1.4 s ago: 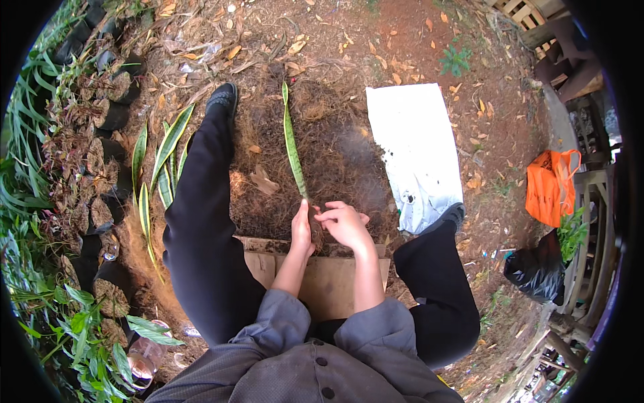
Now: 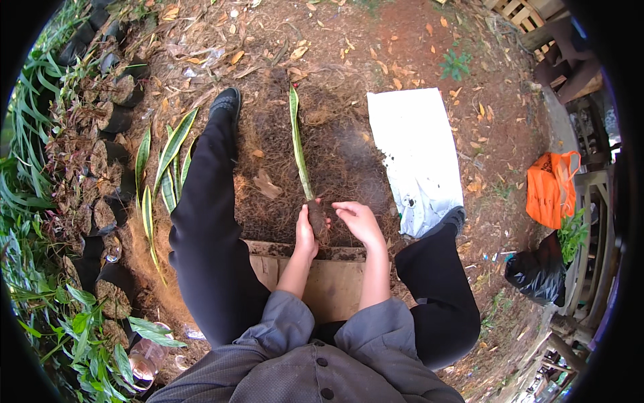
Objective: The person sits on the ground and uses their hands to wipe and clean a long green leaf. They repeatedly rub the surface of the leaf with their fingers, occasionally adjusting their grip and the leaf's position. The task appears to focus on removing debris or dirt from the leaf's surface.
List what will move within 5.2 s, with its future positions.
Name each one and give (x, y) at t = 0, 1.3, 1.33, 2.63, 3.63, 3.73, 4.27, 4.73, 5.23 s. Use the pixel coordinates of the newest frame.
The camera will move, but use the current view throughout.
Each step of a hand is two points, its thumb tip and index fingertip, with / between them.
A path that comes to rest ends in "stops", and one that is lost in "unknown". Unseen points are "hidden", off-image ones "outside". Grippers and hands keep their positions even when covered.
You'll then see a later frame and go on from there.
snake plant leaf with fiber-wrapped base: (300, 159) (307, 159) (307, 160) (308, 162) (300, 162) (293, 162) (278, 148) (265, 154) (295, 147)
left hand: (305, 206)/(317, 200) (302, 206)/(314, 210) (302, 208)/(313, 211) (315, 206)/(322, 209) (301, 211)/(312, 206) (296, 205)/(307, 202) (296, 196)/(298, 192) (280, 195)/(286, 189) (289, 194)/(308, 192)
right hand: (337, 212)/(334, 205) (343, 187)/(344, 179) (342, 186)/(344, 178) (321, 211)/(320, 206) (325, 230)/(313, 217) (318, 231)/(307, 214) (347, 211)/(348, 201) (323, 217)/(323, 213) (324, 208)/(330, 202)

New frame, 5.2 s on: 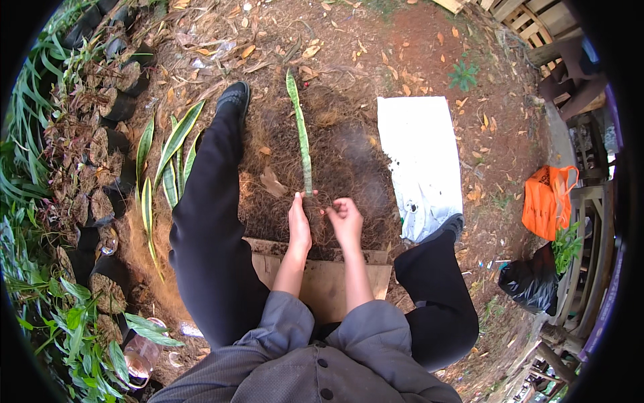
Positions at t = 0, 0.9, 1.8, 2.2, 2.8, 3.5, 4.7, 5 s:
snake plant leaf with fiber-wrapped base: (304, 147) (323, 150) (326, 141) (318, 132) (308, 150) (308, 160) (315, 142) (308, 157)
left hand: (296, 194)/(315, 193) (324, 205)/(328, 194) (323, 199)/(332, 193) (336, 204)/(337, 198) (316, 202)/(325, 203) (318, 202)/(326, 205) (329, 204)/(334, 192) (326, 204)/(336, 196)
right hand: (329, 210)/(335, 204) (330, 210)/(332, 198) (337, 200)/(338, 195) (343, 207)/(340, 199) (336, 220)/(333, 210) (341, 220)/(335, 214) (353, 219)/(342, 212) (338, 222)/(343, 205)

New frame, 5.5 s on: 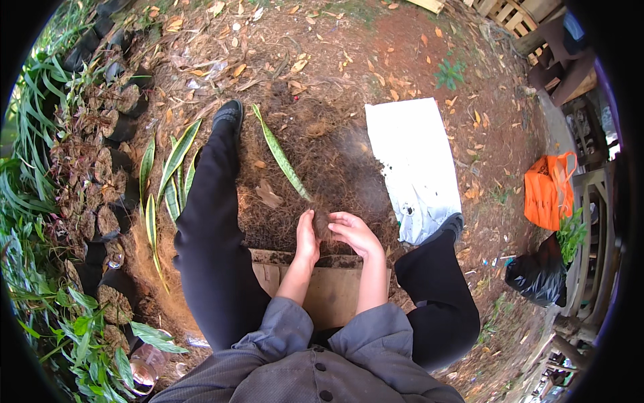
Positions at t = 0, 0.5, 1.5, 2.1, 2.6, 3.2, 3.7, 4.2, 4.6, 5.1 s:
left hand: (311, 212)/(318, 210) (303, 215)/(308, 215) (314, 216)/(312, 215) (307, 218)/(306, 217) (315, 217)/(316, 215) (307, 217)/(322, 212) (313, 217)/(325, 212) (324, 216)/(326, 209) (328, 218)/(326, 209) (315, 216)/(325, 211)
right hand: (330, 225)/(328, 217) (330, 208)/(333, 193) (383, 181)/(392, 177) (321, 208)/(321, 193) (357, 191)/(357, 183) (360, 202)/(358, 197) (331, 222)/(326, 214) (335, 211)/(326, 206) (332, 207)/(321, 201) (326, 214)/(324, 208)

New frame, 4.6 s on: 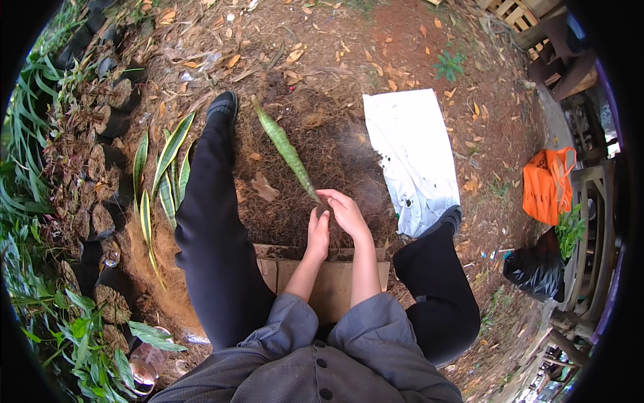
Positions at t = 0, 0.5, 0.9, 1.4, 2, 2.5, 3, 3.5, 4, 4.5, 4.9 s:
snake plant leaf with fiber-wrapped base: (296, 165) (296, 162) (297, 163) (297, 168) (263, 160) (266, 152) (262, 154) (253, 164) (242, 164) (230, 170) (240, 193)
left hand: (326, 211)/(324, 202) (313, 209)/(323, 203) (317, 209)/(325, 206) (317, 204)/(326, 206) (265, 189)/(282, 192) (263, 186)/(281, 191) (257, 186)/(278, 189) (248, 187)/(269, 189) (233, 195)/(256, 197) (229, 206)/(252, 206) (239, 227)/(271, 236)
right hand: (330, 200)/(319, 193) (324, 207)/(323, 200) (339, 195)/(335, 188) (380, 198)/(387, 183) (272, 294)/(265, 286) (331, 295)/(321, 281) (383, 269)/(379, 254) (286, 325)/(270, 318) (281, 239)/(289, 222) (319, 290)/(310, 275) (407, 191)/(415, 175)

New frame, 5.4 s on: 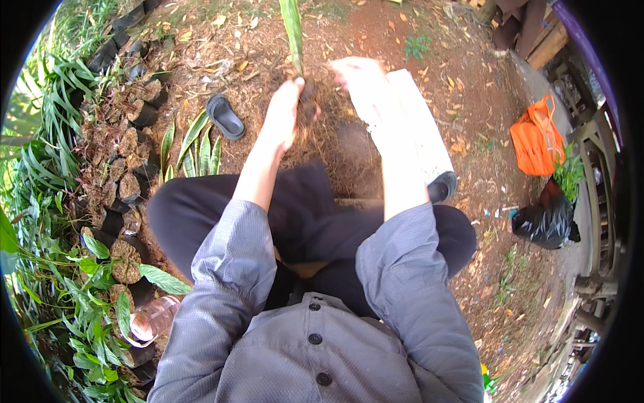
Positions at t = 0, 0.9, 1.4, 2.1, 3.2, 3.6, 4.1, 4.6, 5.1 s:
snake plant leaf with fiber-wrapped base: (296, 48) (281, 90) (303, 101) (321, 122) (285, 124) (294, 120) (287, 122) (290, 124) (301, 127)
left hand: (299, 80)/(310, 85) (293, 136)/(291, 131) (305, 148)/(302, 143) (313, 167)/(315, 168) (303, 161)/(304, 156) (311, 168)/(309, 162) (304, 158)/(305, 160) (294, 156)/(305, 162) (298, 156)/(313, 167)
right hand: (337, 67)/(330, 66) (300, 206)/(297, 209) (333, 155)/(331, 154) (323, 165)/(323, 158) (311, 172)/(312, 162) (318, 178)/(313, 168) (323, 183)/(320, 172) (341, 186)/(341, 182) (330, 170)/(332, 165)

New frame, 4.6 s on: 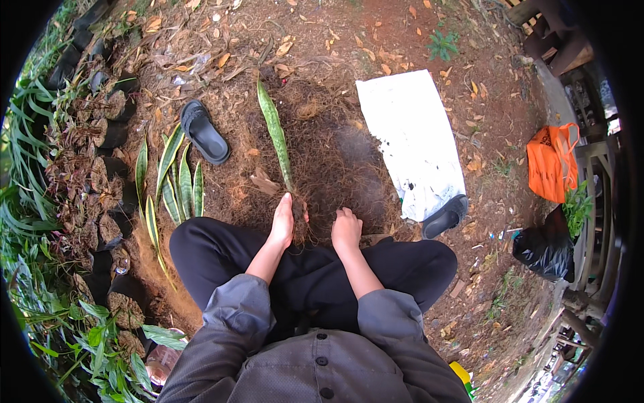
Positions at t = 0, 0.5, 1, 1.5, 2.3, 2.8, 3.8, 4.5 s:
snake plant leaf with fiber-wrapped base: (281, 150) (294, 154) (289, 157) (289, 156) (275, 150) (272, 150) (279, 153) (281, 154)
left hand: (287, 193)/(300, 198) (291, 194)/(309, 205) (299, 197)/(303, 199) (300, 205)/(304, 196) (297, 200)/(296, 191) (293, 196)/(292, 190) (294, 193)/(296, 194) (297, 199)/(300, 201)
right hand: (341, 219)/(341, 212) (330, 208)/(332, 202) (308, 225)/(307, 217) (313, 220)/(315, 211) (297, 223)/(307, 207) (302, 215)/(303, 203) (348, 200)/(346, 192) (320, 207)/(319, 203)

